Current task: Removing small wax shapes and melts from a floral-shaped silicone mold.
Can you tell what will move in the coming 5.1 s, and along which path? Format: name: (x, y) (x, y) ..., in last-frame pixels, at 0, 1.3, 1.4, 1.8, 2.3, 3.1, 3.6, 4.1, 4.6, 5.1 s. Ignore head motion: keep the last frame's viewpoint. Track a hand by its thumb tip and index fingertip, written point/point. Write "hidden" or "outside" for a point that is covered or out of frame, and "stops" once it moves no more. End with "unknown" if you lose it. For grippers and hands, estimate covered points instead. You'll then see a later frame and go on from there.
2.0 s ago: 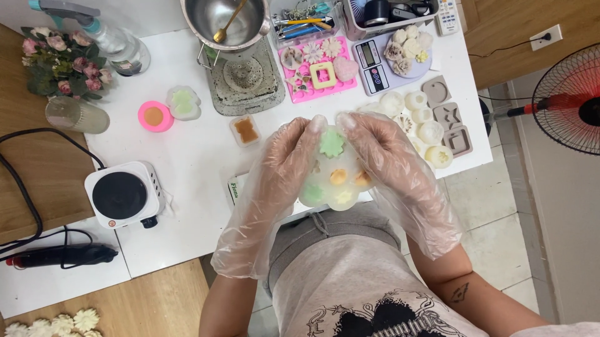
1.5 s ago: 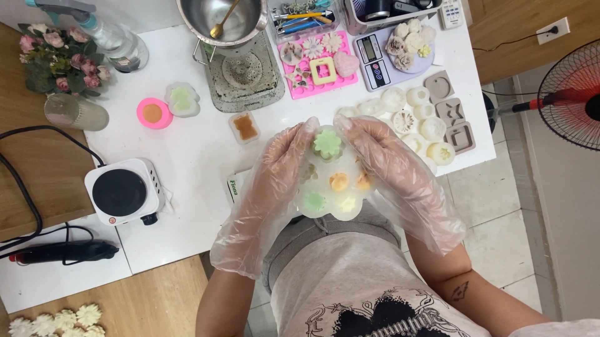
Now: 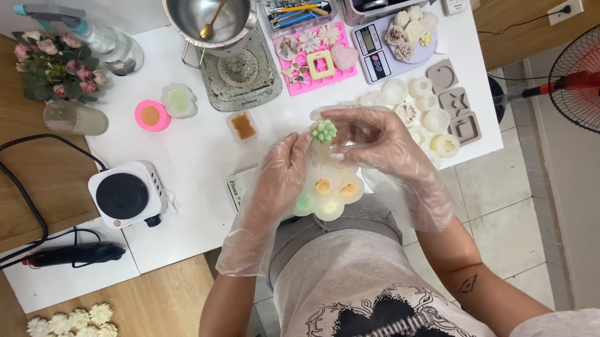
translucent flower-shaped silicone mold: (325, 182) (320, 197) (323, 195) (331, 187) (335, 187) (349, 144) (316, 150) (307, 169) (305, 164) (313, 166)
green wax succulent: (324, 131) (421, 54) (417, 53) (412, 50) (411, 52) (425, 39) stops
orange wax succulent: hidden (329, 177) (331, 175) (337, 167) (341, 166) (348, 120) (325, 128) (328, 153) (309, 136) (311, 137)
orange wax rose: (349, 188) (340, 196) (344, 194) (350, 186) (354, 184) (369, 131) (340, 150) (331, 180) (330, 152) (336, 158)
pale yellow wax flower: (329, 207) (330, 213) (334, 211) (343, 202) (347, 200) (369, 156) (329, 170) (311, 195) (325, 178) hidden
left hand: (306, 139)/(297, 137) (303, 161)/(291, 167) (304, 161)/(294, 166) (311, 151)/(308, 165) (314, 151)/(316, 166) (315, 130)/(306, 124) (303, 141)/(301, 123) (313, 169)/(309, 149) (302, 145)/(308, 144) (298, 133)/(302, 138)
right hand: (335, 159)/(326, 113) (416, 64)/(424, 51) (416, 61)/(420, 50) (413, 61)/(417, 46) (415, 64)/(419, 48) (373, 118)/(358, 127) (341, 125)/(332, 126) (332, 136)/(338, 124) (340, 119)/(326, 123) (319, 157)/(322, 126)

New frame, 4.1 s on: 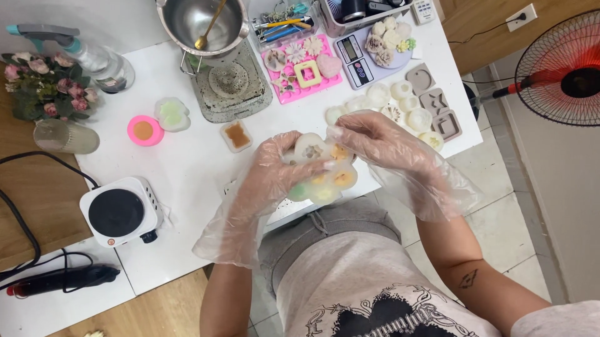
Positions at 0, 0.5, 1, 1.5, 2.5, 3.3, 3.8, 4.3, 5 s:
translucent flower-shaped silicone mold: (319, 168) (319, 163) (328, 164) (333, 164) (329, 172) (329, 161) (330, 162) (328, 166) (324, 165)
orange wax succulent: (339, 152) (323, 134) (326, 135) (336, 134) (335, 136) (321, 137) (322, 137) (319, 142) (320, 208)
orange wax rose: (344, 178) (343, 150) (350, 155) (355, 147) hidden hidden hidden hidden (339, 144)
pale yellow wax flower: (324, 194) (340, 175) hidden hidden hidden hidden hidden hidden hidden
left hand: (329, 167)/(322, 148) (317, 144)/(319, 144) (311, 132)/(314, 138) (315, 132)/(316, 139) (321, 130)/(319, 139) (304, 137)/(313, 140) (305, 141)/(310, 139) (303, 141)/(307, 137) (299, 143)/(310, 145)
right hand: (341, 135)/(344, 124) (353, 116)/(336, 122) (332, 156)/(335, 124) (329, 157)/(336, 119) (328, 148)/(331, 127) (328, 130)/(325, 133) (340, 128)/(336, 126) (332, 140)/(325, 136) (342, 158)/(337, 129)

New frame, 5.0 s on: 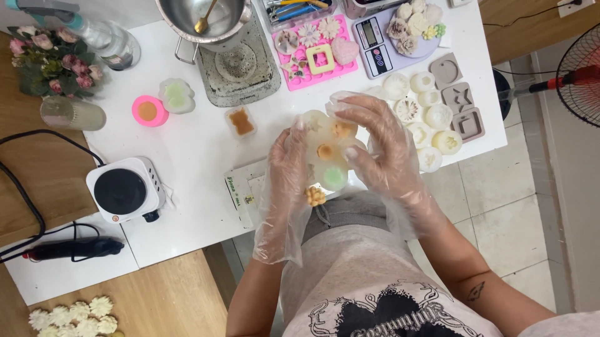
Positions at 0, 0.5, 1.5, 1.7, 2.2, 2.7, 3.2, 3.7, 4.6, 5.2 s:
translucent flower-shaped silicone mold: (326, 151) (285, 169) (299, 171) (306, 170) (328, 161) (316, 168) (311, 164) (312, 163) (340, 123) (324, 151)
orange wax succulent: (316, 196) (336, 171) (356, 146) (402, 119) (448, 93) (426, 58) (418, 51) (418, 47) (431, 37) (431, 37)
orange wax rose: (344, 129) (293, 150) (307, 153) (314, 152) (338, 146) (324, 152) (319, 151) (319, 151) (348, 101) (323, 123)
pale yellow wax flower: hidden (303, 169) (316, 171) (323, 172) (346, 167) (332, 172) (327, 170) (328, 169) (362, 122) hidden
left hand: (300, 126)/(313, 128) (263, 145)/(269, 146) (281, 142)/(280, 147) (288, 142)/(286, 146) (313, 129)/(315, 137) (297, 141)/(300, 145) (293, 138)/(296, 145) (296, 139)/(297, 145) (312, 94)/(314, 107) (316, 130)/(315, 127)
right hand: (343, 145)/(340, 113) (359, 143)/(340, 146) (353, 156)/(356, 140) (395, 130)/(400, 108) (438, 106)/(458, 81) (418, 64)/(429, 55) (413, 60)/(422, 51) (412, 56)/(424, 47) (427, 81)/(407, 81) (336, 106)/(335, 106)

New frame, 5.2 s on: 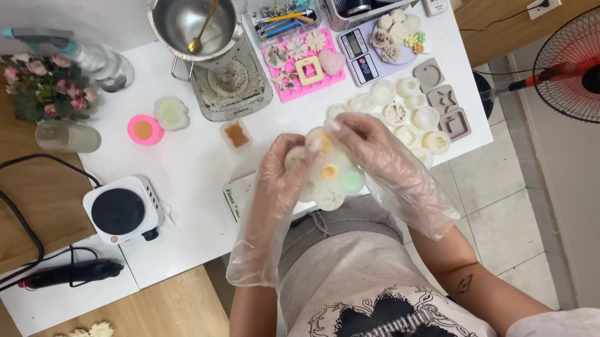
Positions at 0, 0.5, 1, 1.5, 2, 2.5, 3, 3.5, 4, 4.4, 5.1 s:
translucent flower-shaped silicone mold: (326, 170) (294, 168) (306, 175) (315, 179) (317, 181) (313, 187) (309, 184) (313, 185) (325, 175) (318, 191) (330, 183)
orange wax rose: (323, 143) (277, 148) (293, 150) (308, 155) (310, 162) (305, 164) (299, 160) (316, 139) (355, 121) (419, 75) (399, 59)
pale yellow wax flower: hidden hidden hidden hidden hidden hidden hidden (332, 174) (342, 164) (332, 179) (342, 173)
left hand: (317, 151)/(316, 148) (270, 146)/(276, 144) (283, 143)/(293, 146) (289, 143)/(299, 144) (297, 146)/(304, 145) (294, 143)/(308, 151) (293, 143)/(299, 148) (302, 138)/(305, 158) (313, 138)/(313, 153) (302, 156)/(299, 170) (312, 151)/(312, 164)
right hand: (335, 127)/(333, 125) (293, 132)/(297, 133) (306, 135)/(305, 145) (326, 134)/(324, 130) (329, 141)/(325, 145) (322, 143)/(323, 138) (311, 170)/(306, 138) (330, 153)/(324, 121) (341, 141)/(347, 115) (403, 90)/(410, 77) (384, 81)/(392, 62)

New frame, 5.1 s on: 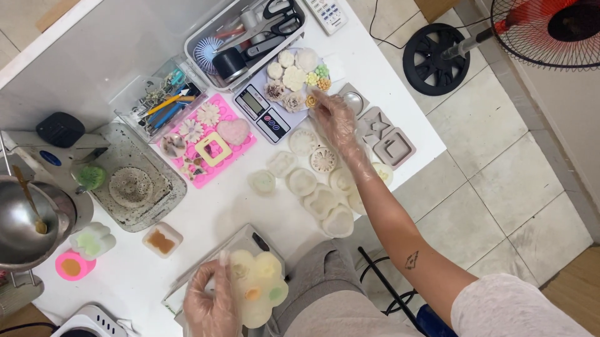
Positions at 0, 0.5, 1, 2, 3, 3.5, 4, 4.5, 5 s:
translucent flower-shaped silicone mold: (253, 288) (255, 286) (257, 287) (260, 286) (243, 274) (244, 276) (200, 325) outside outside
orange wax rose: (311, 99) (308, 93) (305, 90) (301, 91) (304, 97) stops
pale yellow wax flower: (267, 269) (268, 266) (270, 267) (274, 266) (246, 251) (233, 248) (187, 300) (176, 328) outside
left hand: (223, 260)/(231, 268) (226, 260)/(233, 267) (228, 260)/(233, 266) (234, 262)/(236, 266) (198, 260)/(215, 256) (201, 274)/(220, 254) (172, 323)/(185, 294) outside/(169, 312) outside
right hand: (313, 112)/(313, 90) (309, 105)/(316, 86) (309, 104)/(314, 86) (309, 106)/(312, 85) (273, 171)/(263, 158) (258, 242)/(252, 232) (198, 304)/(208, 288) (168, 329)/(181, 305) outside/(178, 334)

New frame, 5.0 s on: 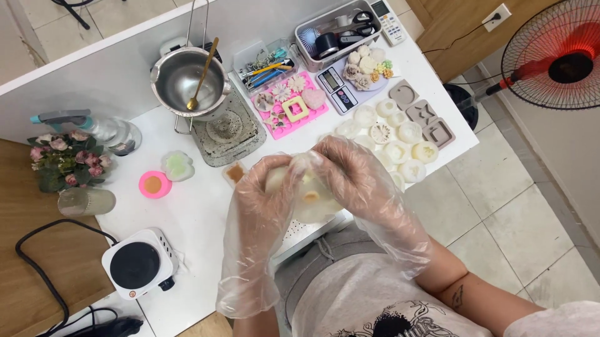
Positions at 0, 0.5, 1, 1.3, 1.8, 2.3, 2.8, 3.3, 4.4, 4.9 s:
translucent flower-shaped silicone mold: (309, 191) (317, 201) (316, 206) (313, 207) (297, 215) (300, 217) (297, 216) (308, 212) (321, 198) (325, 206)
pale yellow wax flower: (307, 176) (312, 177) (308, 178) (304, 178) (290, 177) (292, 185) (287, 186) (300, 188) (306, 155) (367, 122)
left hand: (301, 168)/(299, 163) (303, 163)/(304, 178) (290, 158)/(305, 169) (285, 158)/(300, 169) (291, 199)/(286, 154) (290, 190)/(290, 160) (276, 171)/(283, 167) (291, 165)/(299, 170) (297, 159)/(306, 162) (308, 168)/(317, 181)
right hand: (314, 160)/(314, 158) (319, 161)/(315, 159) (314, 154)/(309, 167) (309, 155)/(306, 169) (311, 175)/(302, 177) (309, 181)/(297, 181) (304, 181)/(297, 181) (300, 173)/(300, 149) (312, 172)/(301, 139) (367, 136)/(367, 116)

